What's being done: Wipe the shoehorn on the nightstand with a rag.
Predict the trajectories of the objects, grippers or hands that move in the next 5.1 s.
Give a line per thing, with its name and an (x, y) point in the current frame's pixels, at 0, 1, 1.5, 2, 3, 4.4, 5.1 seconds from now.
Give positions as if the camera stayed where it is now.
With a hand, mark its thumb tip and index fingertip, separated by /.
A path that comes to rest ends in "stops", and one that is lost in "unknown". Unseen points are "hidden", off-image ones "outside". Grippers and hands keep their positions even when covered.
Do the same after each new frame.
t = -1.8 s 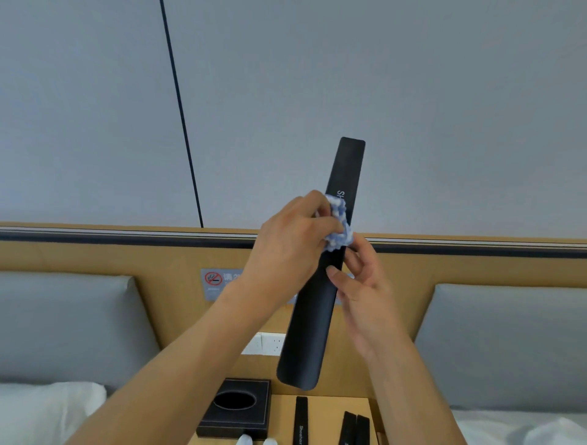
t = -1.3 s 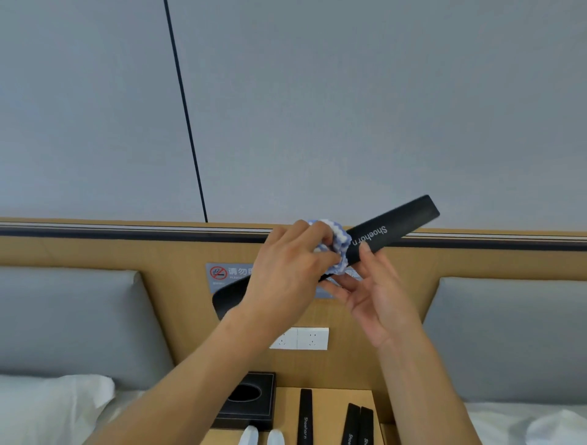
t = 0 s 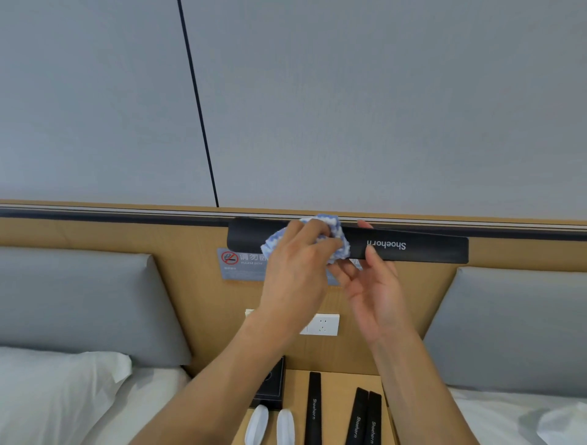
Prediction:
blue and white striped rag: (323, 237) (318, 222) (244, 209) (331, 243) (347, 218) (325, 317) (304, 362)
long black shoehorn: (350, 242) (344, 244) (350, 240) (365, 247) (336, 276) (353, 369) (338, 433)
left hand: (319, 254)/(334, 248) (310, 238)/(315, 226) (238, 220)/(241, 202) (323, 258)/(333, 245) (335, 228)/(351, 219) (316, 327)/(326, 319) (296, 373)/(301, 364)
right hand: (362, 247)/(352, 234) (351, 248)/(337, 238) (376, 246)/(358, 241) (374, 243)/(349, 249) (329, 300)/(325, 273) (352, 372)/(344, 350) (324, 431)/(341, 423)

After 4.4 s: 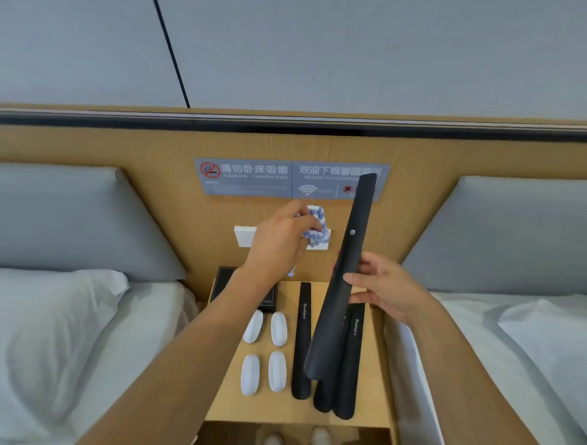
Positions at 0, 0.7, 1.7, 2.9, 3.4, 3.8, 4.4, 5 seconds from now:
blue and white striped rag: (316, 227) (295, 272) (291, 290) (309, 286) (336, 255) (376, 213) (369, 102) (411, 80)
long black shoehorn: (343, 275) (323, 320) (320, 328) stops
long black shoehorn: (336, 360) (336, 360) (342, 342) (353, 335) (371, 276) (374, 238) (349, 211) (377, 155)
left hand: (307, 237)/(318, 229) (287, 282)/(292, 274) (282, 298)/(291, 292) (298, 295)/(308, 288) (328, 262)/(337, 254) (368, 225)/(374, 215) (360, 108)/(356, 109) (402, 96)/(398, 93)
right hand: (342, 278)/(336, 258) (314, 327)/(329, 320) (348, 342)/(361, 333) (354, 336)/(360, 335) (365, 291)/(374, 277) (367, 260)/(379, 216) (342, 219)/(350, 187) (360, 168)/(381, 130)

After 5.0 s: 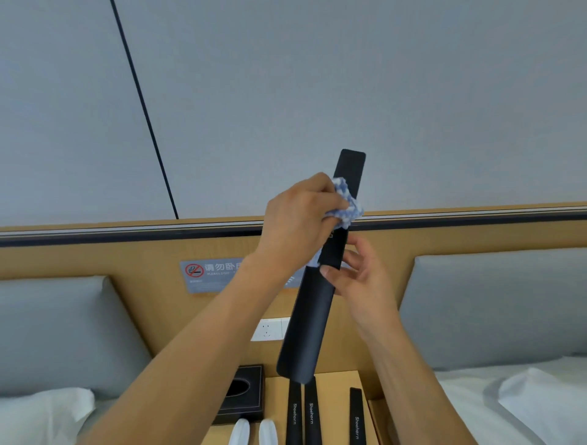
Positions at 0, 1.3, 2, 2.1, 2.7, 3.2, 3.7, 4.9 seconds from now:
blue and white striped rag: (345, 205) (251, 243) (309, 260) (304, 259) (313, 263) (274, 271) (290, 289) (312, 175)
long black shoehorn: (326, 263) (339, 246) (349, 259) (348, 263) (335, 260) (359, 249) (337, 251) (312, 296)
left hand: (340, 215)/(337, 213) (239, 260)/(247, 250) (291, 262)/(309, 256) (287, 263)/(305, 257) (310, 274)/(315, 258) (266, 285)/(274, 273) (279, 296)/(291, 281) (301, 182)/(313, 167)
right hand: (320, 267)/(331, 238) (376, 245)/(364, 234) (324, 274)/(321, 248) (326, 277)/(319, 260) (334, 265)/(316, 265) (369, 252)/(352, 249) (345, 249)/(334, 249) (303, 306)/(301, 271)

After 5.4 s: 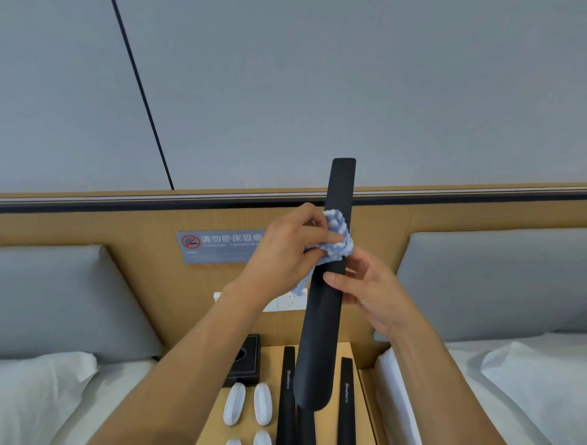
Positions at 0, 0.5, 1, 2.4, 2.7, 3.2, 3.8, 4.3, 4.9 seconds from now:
blue and white striped rag: (335, 238) (301, 290) (280, 334) (274, 372) (278, 373) (296, 332) (298, 217) (262, 127) (301, 153)
long black shoehorn: (328, 278) (336, 330) (342, 388) (320, 386) stops
long black shoehorn: (347, 415) (347, 415) (347, 415) (326, 380) (332, 381) (342, 297) (276, 228) (258, 210) (283, 200)
left hand: (324, 247)/(338, 238) (293, 300)/(303, 293) (274, 345)/(280, 335) (267, 380)/(274, 371) (271, 381)/(278, 372) (287, 340)/(297, 331) (292, 227)/(295, 227) (253, 126)/(262, 124) (292, 156)/(297, 155)
right hand: (324, 275)/(321, 251) (335, 321)/(329, 299) (329, 386)/(342, 368) (346, 419)/(363, 408) (355, 426)/(356, 418) (368, 356)/(368, 342) (300, 256)/(291, 231) (278, 232)/(268, 203) (290, 223)/(287, 193)

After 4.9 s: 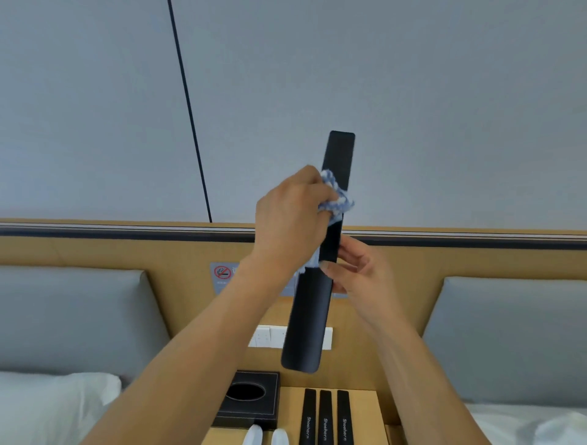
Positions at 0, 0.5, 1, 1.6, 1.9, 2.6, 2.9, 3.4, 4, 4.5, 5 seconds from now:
blue and white striped rag: (336, 199) (327, 254) (256, 264) (318, 266) (318, 263) (303, 250) (246, 253) (293, 268) (331, 251) (324, 166) (357, 248)
long black shoehorn: (324, 251) (341, 254) (348, 253) (351, 255) (362, 273) (352, 262) (346, 262) (338, 257) (323, 290) (325, 288) (348, 306)
left hand: (327, 202)/(332, 201) (319, 276)/(322, 276) (244, 277)/(251, 269) (302, 268)/(319, 258) (306, 265)/(315, 256) (295, 265)/(298, 256) (241, 261)/(243, 250) (289, 281)/(295, 272) (317, 261)/(331, 257) (309, 170)/(324, 165) (343, 258)/(356, 256)
right hand: (322, 264)/(321, 235) (357, 245)/(340, 240) (373, 247)/(364, 239) (336, 264)/(337, 240) (338, 280)/(346, 268) (361, 264)/(339, 260) (357, 264)/(341, 260) (345, 256)/(325, 256) (312, 295)/(313, 275) (312, 299)/(310, 275) (339, 308)/(334, 290)

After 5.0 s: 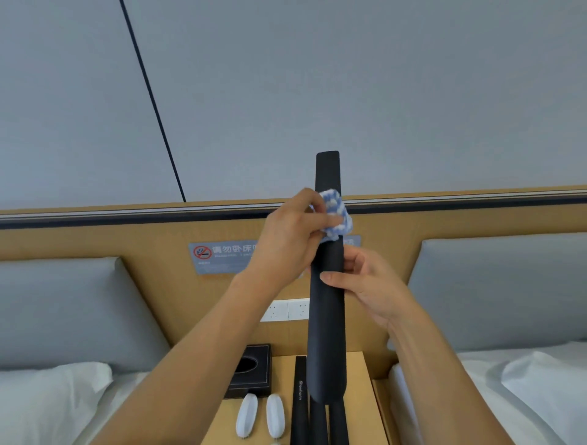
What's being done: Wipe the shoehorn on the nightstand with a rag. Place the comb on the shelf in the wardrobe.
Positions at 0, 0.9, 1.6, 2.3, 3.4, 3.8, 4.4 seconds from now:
blue and white striped rag: (334, 216) (308, 338) (282, 381) (280, 364) (291, 307) (279, 299) (278, 303)
long black shoehorn: (327, 273) (376, 412) (359, 409) (355, 414) stops
left hand: (320, 227)/(334, 223) (297, 344)/(309, 340) (275, 386)/(279, 380) (274, 364)/(279, 352) (253, 292)/(265, 291) (245, 279)/(241, 286) (234, 281)/(230, 289)
right hand: (320, 276)/(313, 259) (370, 403)/(363, 382) (351, 415)/(363, 403) (326, 373)/(320, 369) (325, 282)/(319, 288) (325, 283)/(339, 279) (342, 272)/(341, 277)

